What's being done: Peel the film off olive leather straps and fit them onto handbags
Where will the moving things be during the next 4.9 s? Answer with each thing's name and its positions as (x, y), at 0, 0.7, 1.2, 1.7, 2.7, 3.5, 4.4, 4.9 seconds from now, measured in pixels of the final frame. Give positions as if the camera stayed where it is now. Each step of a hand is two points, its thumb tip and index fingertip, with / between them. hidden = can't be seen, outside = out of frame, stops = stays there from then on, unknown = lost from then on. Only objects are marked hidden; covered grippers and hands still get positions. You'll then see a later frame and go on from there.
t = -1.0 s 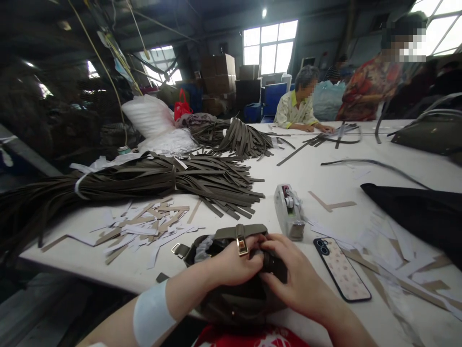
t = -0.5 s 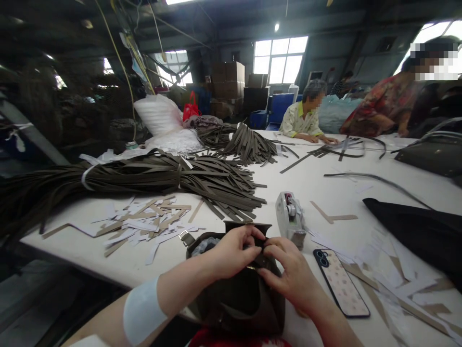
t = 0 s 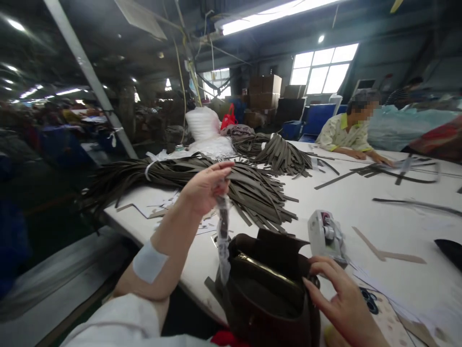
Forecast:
olive leather handbag: (267, 294) (258, 286) (258, 286) (258, 286) (269, 285) (268, 289) (276, 296) (275, 298)
olive strap with clear film: (224, 241) (215, 248) (240, 235) (225, 243) (234, 232) (239, 232) (250, 234) (251, 233)
left hand: (235, 173)/(235, 168) (197, 157)/(196, 157) (168, 175)/(164, 175) (188, 198)/(183, 197) (269, 341)/(260, 328) (294, 271)/(287, 281) (311, 290)/(296, 288) (307, 292)/(294, 290)
right hand: (308, 279)/(311, 277) (219, 299)/(216, 286) unknown

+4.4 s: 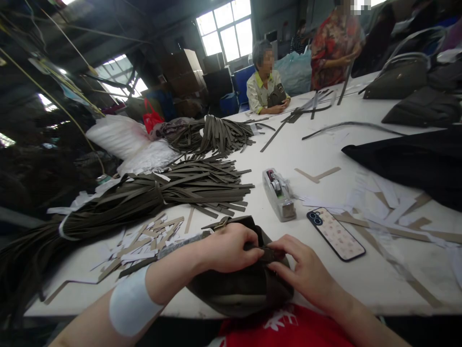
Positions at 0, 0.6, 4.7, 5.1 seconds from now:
olive leather handbag: (238, 278) (239, 278) (226, 264) (228, 268)
right hand: (273, 263)/(269, 254) (272, 262)/(271, 257) (271, 259)/(284, 269) (299, 250)/(310, 263)

